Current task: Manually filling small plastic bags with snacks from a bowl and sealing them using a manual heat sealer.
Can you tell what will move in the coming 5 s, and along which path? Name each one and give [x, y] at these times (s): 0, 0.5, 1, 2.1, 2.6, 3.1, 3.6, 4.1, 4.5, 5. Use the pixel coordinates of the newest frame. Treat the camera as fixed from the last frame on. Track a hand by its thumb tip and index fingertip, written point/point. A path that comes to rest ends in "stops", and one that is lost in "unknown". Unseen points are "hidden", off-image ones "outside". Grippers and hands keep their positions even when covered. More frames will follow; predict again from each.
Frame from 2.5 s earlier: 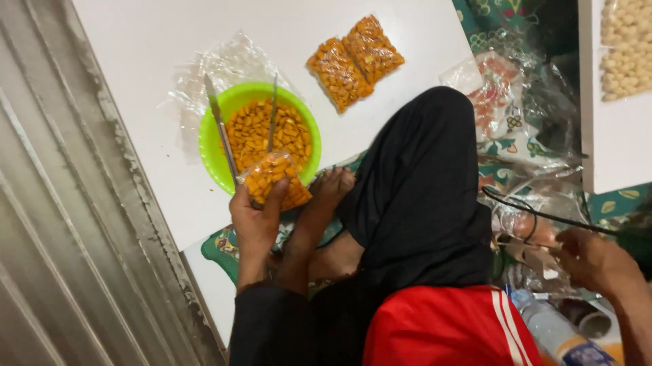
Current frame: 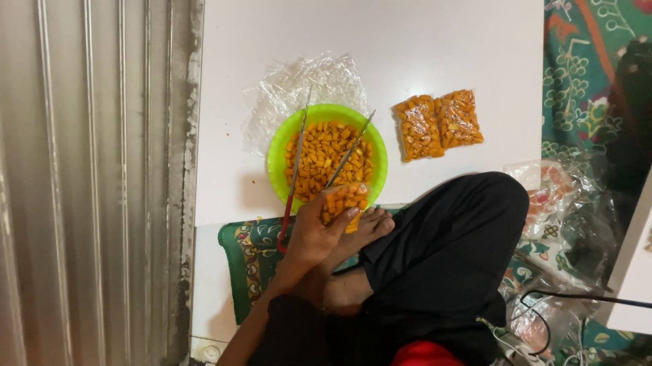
clear plastic bag of orange snacks: [345, 204] [347, 206] [345, 201] [356, 180] [363, 180] [369, 197] [362, 185] [361, 208] [364, 209] [366, 193]
left hand: [361, 210]/[347, 199] [359, 211]/[347, 201] [359, 210]/[347, 193] [371, 172]/[358, 170] [366, 195]/[366, 182] [364, 187]/[368, 185] [361, 182]/[368, 170] [353, 180]/[365, 177] [379, 191]/[375, 163] [383, 190]/[356, 147]

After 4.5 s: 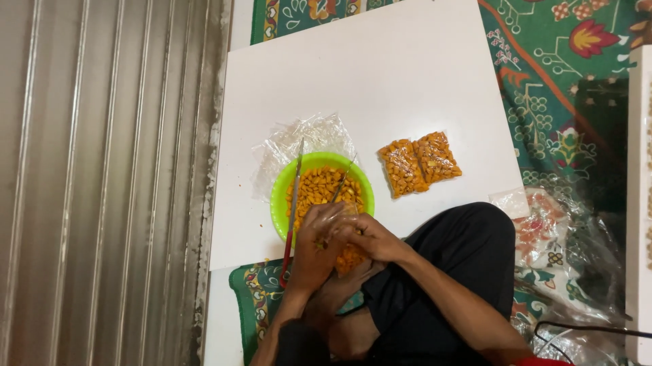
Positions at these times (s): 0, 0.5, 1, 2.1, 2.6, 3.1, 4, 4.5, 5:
clear plastic bag of orange snacks: [344, 246] [346, 232] [348, 235] [344, 234] [343, 232] [341, 232] [341, 220] [340, 225] [350, 223]
left hand: [351, 226]/[347, 204] [354, 226]/[332, 192] [347, 231]/[347, 220] [330, 227]/[332, 212] [332, 220]/[328, 215] [328, 216]/[340, 205] [351, 234]/[329, 194] [352, 240]/[347, 232] [356, 243]/[351, 224]
right hand: [339, 232]/[324, 237] [344, 210]/[337, 226] [343, 202]/[334, 222] [346, 217]/[334, 219] [343, 216]/[337, 222] [341, 224]/[327, 205] [347, 207]/[333, 215] [346, 211]/[334, 215] [359, 192]/[344, 197]

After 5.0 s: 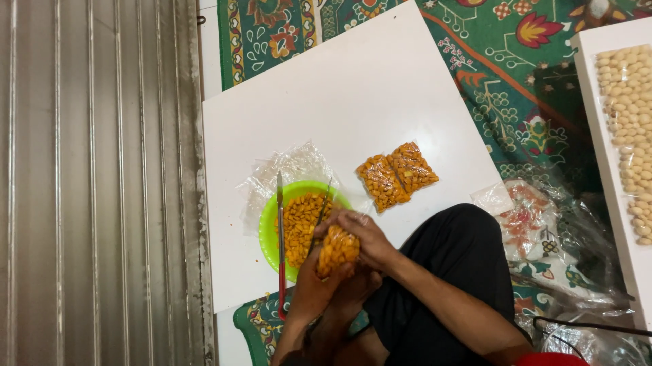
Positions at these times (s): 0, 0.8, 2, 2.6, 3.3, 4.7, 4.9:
left hand: [347, 268]/[341, 249] [351, 270]/[344, 251] [340, 264]/[340, 260] [337, 260]/[340, 269] [340, 262]/[340, 270] [345, 265]/[342, 258] [345, 263]/[342, 258]
right hand: [341, 218]/[328, 224] [340, 222]/[337, 226] [339, 217]/[329, 223] [341, 211]/[323, 220] [340, 215]/[326, 228] [333, 229]/[319, 244] [333, 227]/[318, 241]

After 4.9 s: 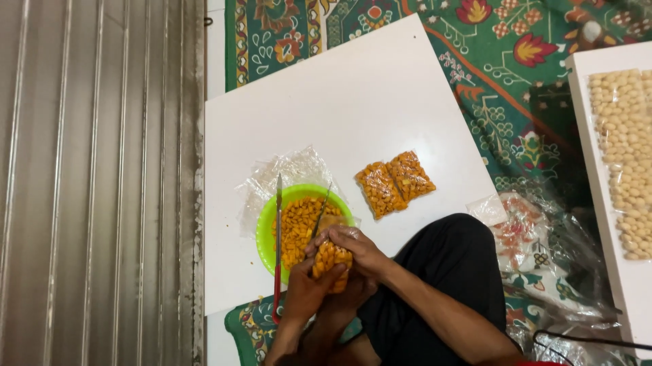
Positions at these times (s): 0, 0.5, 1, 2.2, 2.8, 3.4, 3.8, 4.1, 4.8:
left hand: [341, 269]/[338, 265] [341, 266]/[337, 266] [341, 272]/[339, 264] [338, 265]/[337, 253] [336, 264]/[334, 273] [334, 262]/[335, 269] [345, 265]/[335, 248] [342, 269]/[339, 260] [341, 268]/[343, 262]

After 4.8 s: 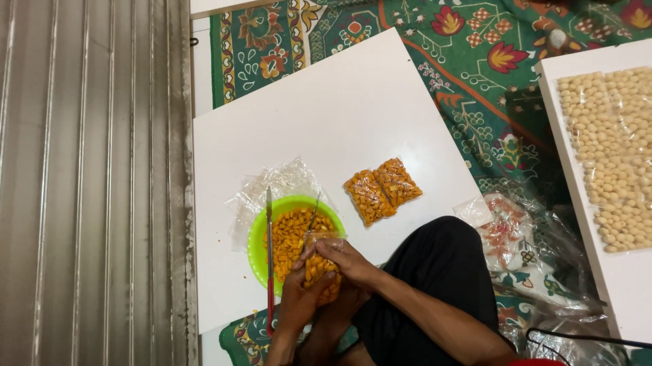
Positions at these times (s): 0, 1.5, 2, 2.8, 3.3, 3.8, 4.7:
clear plastic bag of orange snacks: [323, 272] [323, 273] [324, 278] [323, 286] [323, 289] [323, 294] [326, 298]
left hand: [329, 276]/[330, 271] [320, 267]/[327, 267] [310, 266]/[320, 266] [321, 267]/[323, 264] [320, 270]/[325, 268] [333, 277]/[331, 264] [336, 275]/[339, 272]

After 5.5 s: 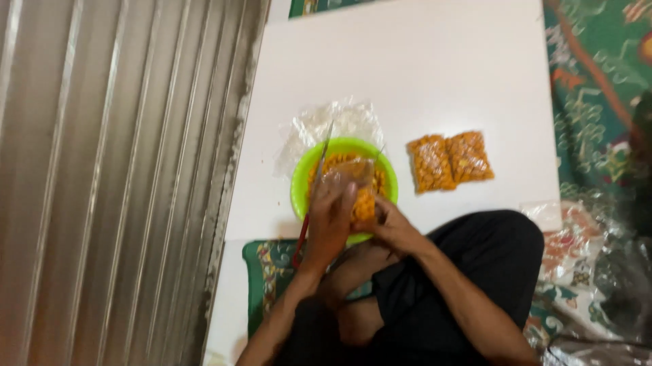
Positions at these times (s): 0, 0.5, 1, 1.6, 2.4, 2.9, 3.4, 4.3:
clear plastic bag of orange snacks: [359, 198] [357, 202] [371, 191] [372, 216] [366, 210] [359, 216] [358, 214] [362, 218]
left hand: [359, 186]/[357, 176] [353, 196]/[352, 180] [373, 219]/[358, 189] [374, 235]/[368, 231] [372, 229]/[365, 219] [347, 212]/[355, 210] [326, 204]/[344, 216] [342, 204]/[347, 195]
right hand: [353, 233]/[347, 201] [357, 224]/[354, 206] [389, 202]/[371, 191] [392, 196]/[368, 186] [384, 196]/[371, 190] [367, 213]/[364, 206] [364, 235]/[358, 209] [356, 237]/[370, 205]

